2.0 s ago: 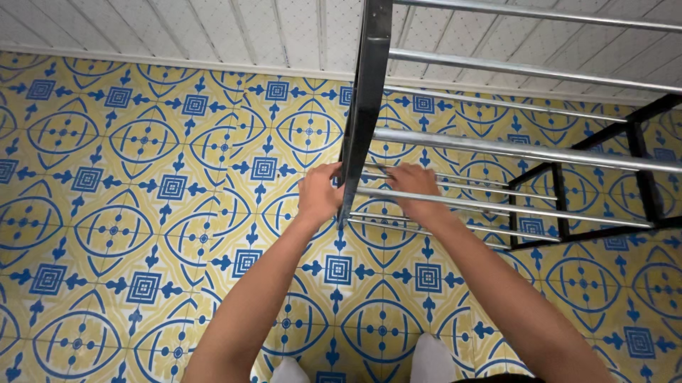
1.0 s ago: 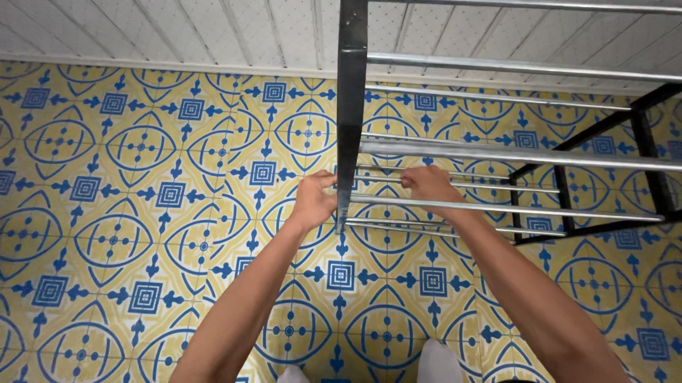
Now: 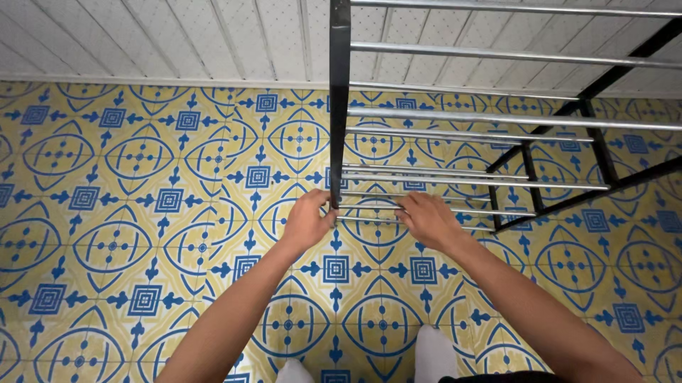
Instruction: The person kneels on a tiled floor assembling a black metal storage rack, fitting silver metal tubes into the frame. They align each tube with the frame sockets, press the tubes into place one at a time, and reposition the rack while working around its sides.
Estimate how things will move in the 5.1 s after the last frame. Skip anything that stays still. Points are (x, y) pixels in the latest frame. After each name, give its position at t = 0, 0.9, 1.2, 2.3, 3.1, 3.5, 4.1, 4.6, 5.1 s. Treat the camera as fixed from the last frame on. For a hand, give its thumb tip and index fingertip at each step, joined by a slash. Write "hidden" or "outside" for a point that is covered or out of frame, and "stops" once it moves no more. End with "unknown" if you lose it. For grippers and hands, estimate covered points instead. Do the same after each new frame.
black metal rack with silver tubes: (464, 122) (426, 131) (411, 169) (394, 161) (383, 174) (388, 179) stops
left hand: (336, 213)/(334, 201) (312, 194)/(317, 179) (309, 201)/(313, 200) (299, 179)/(298, 173) (294, 240)/(287, 220) (292, 262)/(284, 235) (293, 260)/(286, 236) (294, 258)/(286, 238) (291, 260)/(283, 243)
right hand: (399, 214)/(400, 203) (390, 195)/(386, 193) (382, 203)/(381, 202) (366, 182)/(367, 183) (315, 267)/(317, 255) (321, 267)/(317, 262) (325, 259)/(319, 253) stops

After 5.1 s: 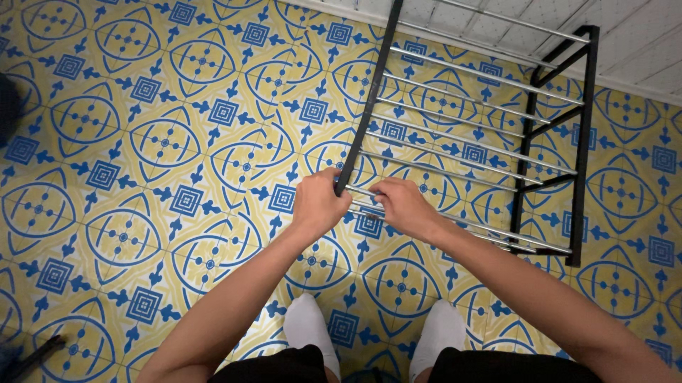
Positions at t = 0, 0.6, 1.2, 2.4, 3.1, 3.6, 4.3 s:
black metal rack with silver tubes: (471, 128) (474, 128) (478, 127) (473, 130) (468, 128) (450, 107) (454, 104)
left hand: (344, 192)/(338, 174) (345, 190)/(341, 173) (339, 186)/(342, 178) (344, 189)/(345, 186) (343, 217)/(349, 165) (338, 184)/(346, 144) (346, 188)/(353, 147)
right hand: (376, 198)/(372, 191) (375, 197)/(371, 191) (399, 208)/(402, 201) (431, 217)/(437, 221) (402, 215)/(410, 216) (423, 198)/(428, 198) (427, 197)/(429, 200)

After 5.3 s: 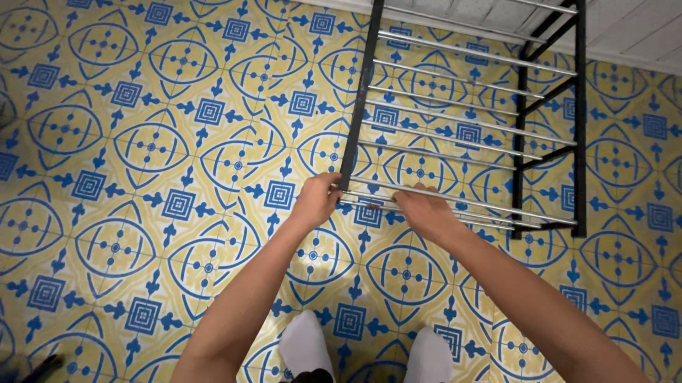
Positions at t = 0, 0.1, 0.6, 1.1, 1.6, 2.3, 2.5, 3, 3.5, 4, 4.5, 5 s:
right hand: (405, 208)/(400, 199) (405, 209)/(402, 201) (401, 208)/(400, 204) (407, 208)/(400, 202) (409, 209)/(403, 201) (410, 212)/(403, 201) (410, 213)/(402, 204) (407, 206)/(401, 199) (419, 206)/(419, 206) (427, 209)/(426, 208) (422, 205)/(423, 211) (420, 204)/(424, 217)

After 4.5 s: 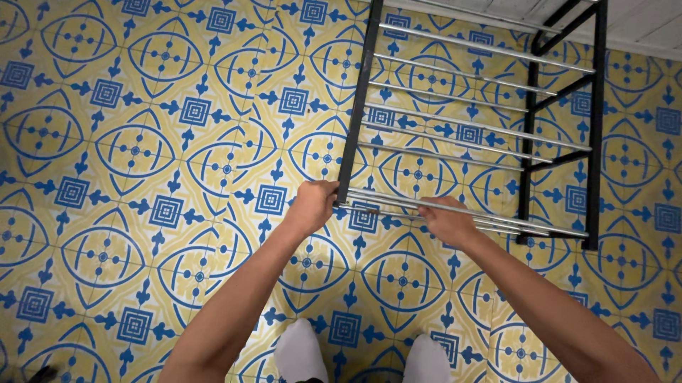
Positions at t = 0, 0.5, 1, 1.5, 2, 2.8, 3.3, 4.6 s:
black metal rack with silver tubes: (469, 113) (471, 112) (466, 113) (469, 113) (467, 115) (463, 111) (466, 110) (464, 154)
left hand: (333, 196)/(341, 186) (332, 196)/(342, 183) (331, 196)/(338, 183) (332, 197)/(338, 186) (333, 196)/(339, 182) (351, 193)/(343, 163) (350, 192)/(344, 165) (359, 179)/(345, 150)
right hand: (421, 206)/(421, 211) (418, 204)/(423, 217) (427, 214)/(425, 209) (428, 209)/(426, 212) (424, 212)/(425, 211) (458, 209)/(456, 200) (463, 207)/(457, 206) (443, 243)/(439, 241)

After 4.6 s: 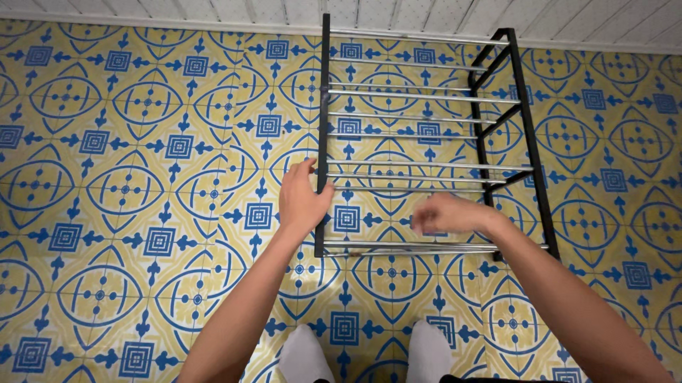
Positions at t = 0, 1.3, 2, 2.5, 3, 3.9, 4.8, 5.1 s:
black metal rack with silver tubes: (421, 147) (420, 147) (423, 162) (425, 160) (427, 161) (425, 177) (436, 171) (436, 176)
left hand: (330, 184)/(314, 159) (325, 182)/(314, 157) (329, 178)/(312, 155) (330, 148)/(318, 132) (332, 148)/(317, 126) (332, 156)/(318, 133) (331, 114)/(317, 92) (333, 118)/(317, 94)
right hand: (418, 231)/(414, 231) (421, 171)/(420, 181) (422, 169)/(422, 168) (418, 127)/(418, 118) (423, 133)/(421, 133) (421, 144)/(420, 148) (427, 78)/(423, 74) (430, 78)/(426, 83)

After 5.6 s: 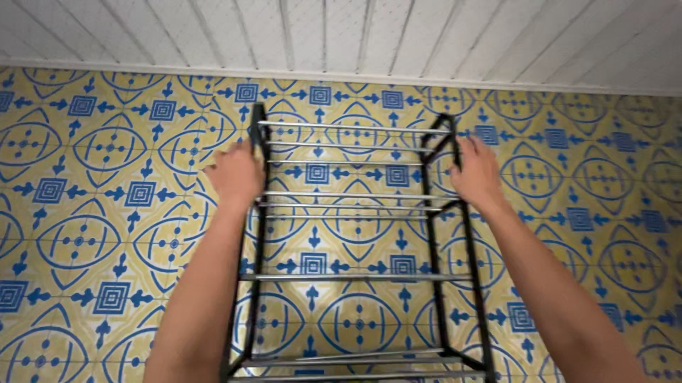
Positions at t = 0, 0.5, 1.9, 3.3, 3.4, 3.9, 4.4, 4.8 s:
black metal rack with silver tubes: (354, 234) (348, 232) (354, 229) (360, 215) stops
left hand: (253, 161)/(246, 148) (338, 172)/(335, 144) (356, 130)/(347, 141) (360, 183)/(350, 179) (362, 183)/(348, 181) (363, 182)/(350, 182) stops
right hand: (453, 166)/(461, 138) (443, 160)/(446, 149) (462, 161)/(470, 136) (465, 184)/(471, 161) (464, 181)/(470, 157) (464, 191)/(471, 160) (463, 189)/(468, 160) (460, 194)/(470, 162)

